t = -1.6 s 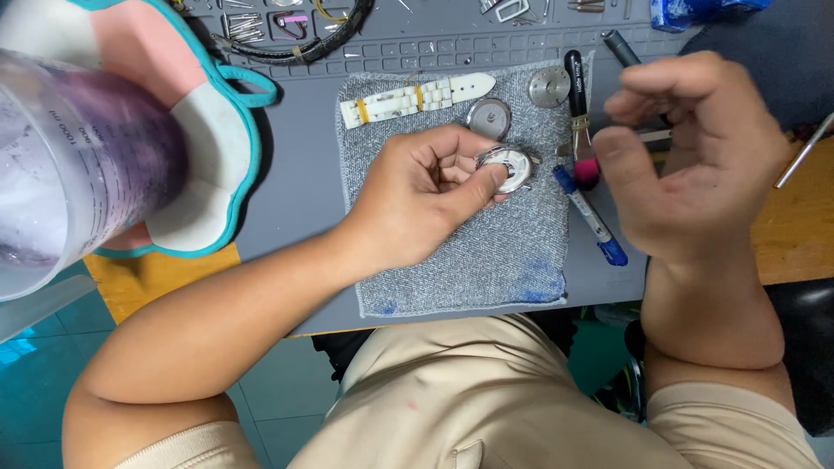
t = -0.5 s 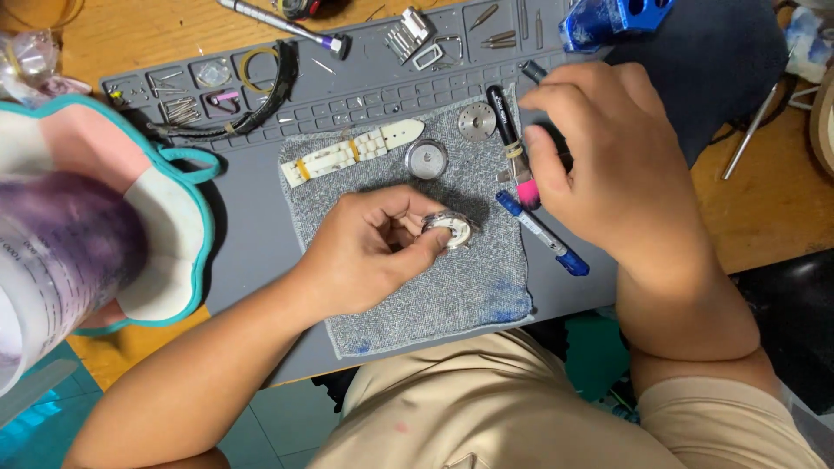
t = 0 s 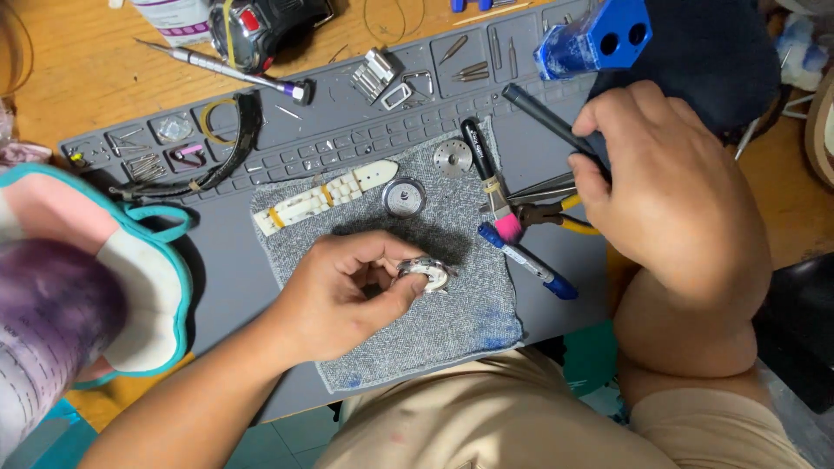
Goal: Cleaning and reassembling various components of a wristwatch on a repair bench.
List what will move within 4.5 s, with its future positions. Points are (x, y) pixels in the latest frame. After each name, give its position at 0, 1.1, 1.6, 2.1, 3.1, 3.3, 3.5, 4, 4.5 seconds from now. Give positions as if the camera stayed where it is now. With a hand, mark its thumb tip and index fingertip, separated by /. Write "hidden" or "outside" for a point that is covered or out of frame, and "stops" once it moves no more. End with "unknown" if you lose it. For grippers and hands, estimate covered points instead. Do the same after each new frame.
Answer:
silver watch case with movement: (425, 274) (423, 270) (420, 273) (446, 297) (419, 312) (411, 313) (408, 315) (401, 315) (432, 297)
dark navy cleaning cloth: (717, 59) hidden hidden hidden (732, 72) stops
left hand: (423, 283)/(423, 273) (419, 281)/(424, 265) (419, 283)/(422, 266) (441, 304)/(445, 295) (414, 314)/(411, 317) (403, 318)/(408, 318) (400, 318)/(397, 325) (396, 314)/(377, 316) (430, 302)/(421, 302)

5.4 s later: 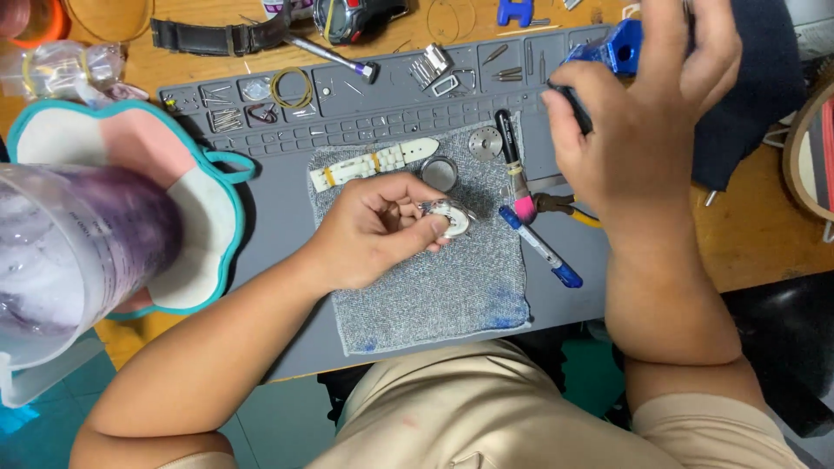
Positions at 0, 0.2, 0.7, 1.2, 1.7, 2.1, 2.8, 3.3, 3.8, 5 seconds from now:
right hand: (559, 82)/(568, 84) (564, 107)/(564, 102) (531, 103)/(536, 103) (533, 114)/(535, 114) (531, 110)/(535, 118) (534, 106)/(539, 115) (529, 131)/(529, 137) (530, 130)/(534, 136) (489, 177)/(490, 190) (456, 224)/(464, 210)

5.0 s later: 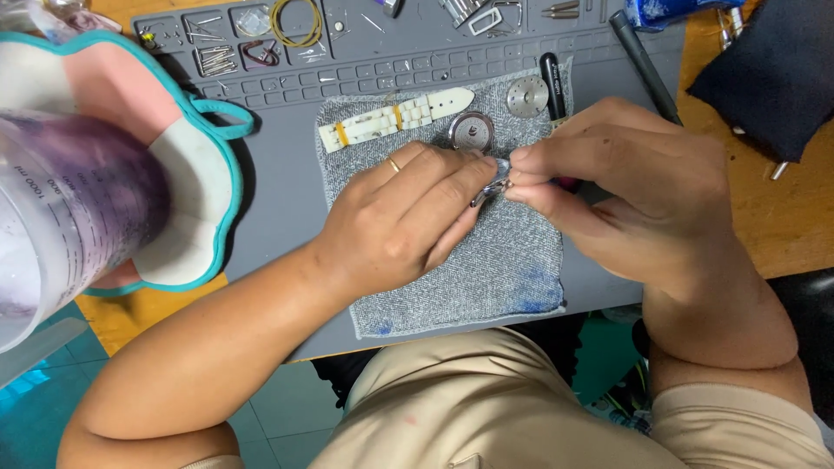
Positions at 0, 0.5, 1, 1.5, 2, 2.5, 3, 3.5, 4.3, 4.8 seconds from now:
silver watch case with movement: (490, 185) (486, 179) (472, 174) (473, 170) (478, 163) (359, 54) (383, 66) (398, 70) (475, 167) (465, 171)
round metal watch case back: (470, 132) (470, 132) (470, 132) (470, 132) (470, 132) (470, 132) (466, 133) (491, 116) (577, 89) (528, 130)
left hand: (477, 201)/(491, 165) (476, 193)/(488, 161) (480, 186)/(485, 158) (479, 181)/(481, 157) (474, 172)/(477, 152) (357, 71)/(349, 51) (377, 83)/(372, 50) (330, 89)/(379, 52) (472, 173)/(482, 148) (493, 200)/(456, 123)
right hand: (508, 185)/(522, 167) (508, 174)/(512, 165) (503, 172)/(509, 160) (500, 168)/(503, 160) (523, 155)/(521, 112) (548, 91)/(528, 86) (462, 158)/(483, 106) (496, 131)/(521, 120) (603, 77)/(608, 58) (550, 111)/(549, 106)

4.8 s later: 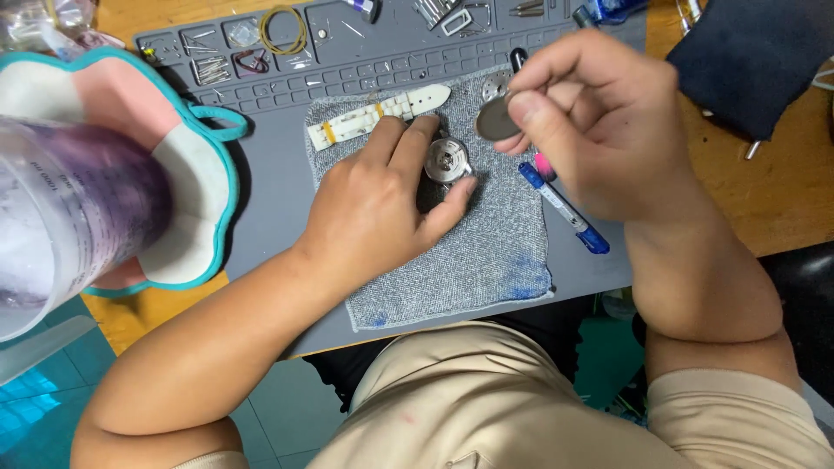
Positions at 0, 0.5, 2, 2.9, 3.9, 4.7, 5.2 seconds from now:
round metal watch case back: (500, 117) (455, 155) (444, 138) (430, 107) (410, 107) (423, 130) (459, 175)
dark navy cleaning cloth: (749, 59) (749, 59) (749, 59) (749, 59) (749, 59) (752, 53) (450, 164)
pink-bristled brush with black handle: (532, 117) (532, 117) (533, 121) (577, 125) (607, 110) (538, 85) (538, 85)
left hand: (472, 184)/(434, 115) (476, 186)/(452, 123) (471, 169)/(433, 110) (443, 147)/(429, 86) (392, 140)/(433, 86) (437, 164)/(412, 84) (456, 215)/(451, 156)
right hand: (516, 96)/(515, 92) (527, 111)/(541, 89) (516, 119)/(533, 108) (538, 136)/(553, 127) (580, 126)/(600, 81) outside (535, 252)/(488, 219)

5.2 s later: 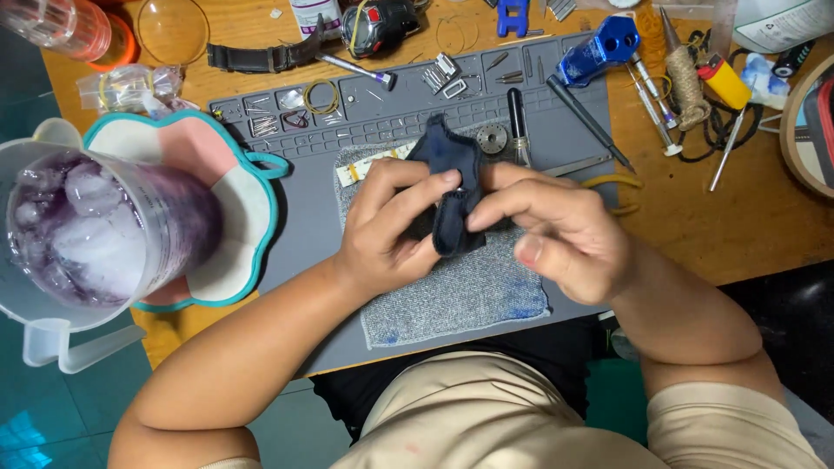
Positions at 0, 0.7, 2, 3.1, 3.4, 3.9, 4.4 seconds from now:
round metal watch case back: (456, 189) (494, 183) (460, 187) (443, 179) (459, 186) (444, 193) (457, 200)
dark navy cleaning cloth: (450, 182) (492, 189) (474, 196) (469, 202) (482, 211) (485, 201) (448, 208)
left hand: (456, 224)/(450, 177) (459, 215)/(420, 112) (453, 194)/(450, 193) (448, 190)/(449, 189) (454, 191)/(457, 186) (443, 189)/(444, 194) (442, 197)/(448, 198)
right hand: (515, 245)/(480, 223) (489, 185)/(492, 178) (479, 175)/(477, 199) (457, 197)/(469, 194) (482, 172)/(493, 203) (505, 161)/(484, 178) (451, 223)/(451, 169)

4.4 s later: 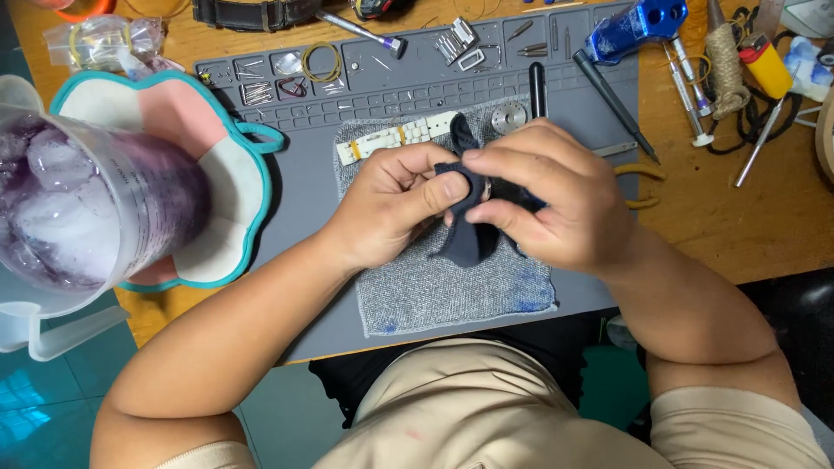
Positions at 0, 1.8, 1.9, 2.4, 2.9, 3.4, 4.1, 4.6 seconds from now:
silver watch case with movement: (462, 175) (462, 175) (462, 175) (464, 177) (464, 174) (463, 154) (469, 157) (472, 158)
round metal watch case back: (477, 188) (765, 39) (724, 55) (517, 135) (520, 149) (489, 153) (483, 160) (476, 159)
dark navy cleaning cloth: (469, 198) (714, 118) (709, 104) stops
left hand: (460, 184)/(466, 185) (479, 220)/(452, 165) (478, 220)/(456, 148) (474, 208)/(459, 143) (482, 202)/(464, 144) (481, 194)/(471, 128) (466, 184)/(471, 123) (466, 185)/(474, 123)
right hand: (469, 214)/(473, 154) (798, 43)/(783, 47) unknown

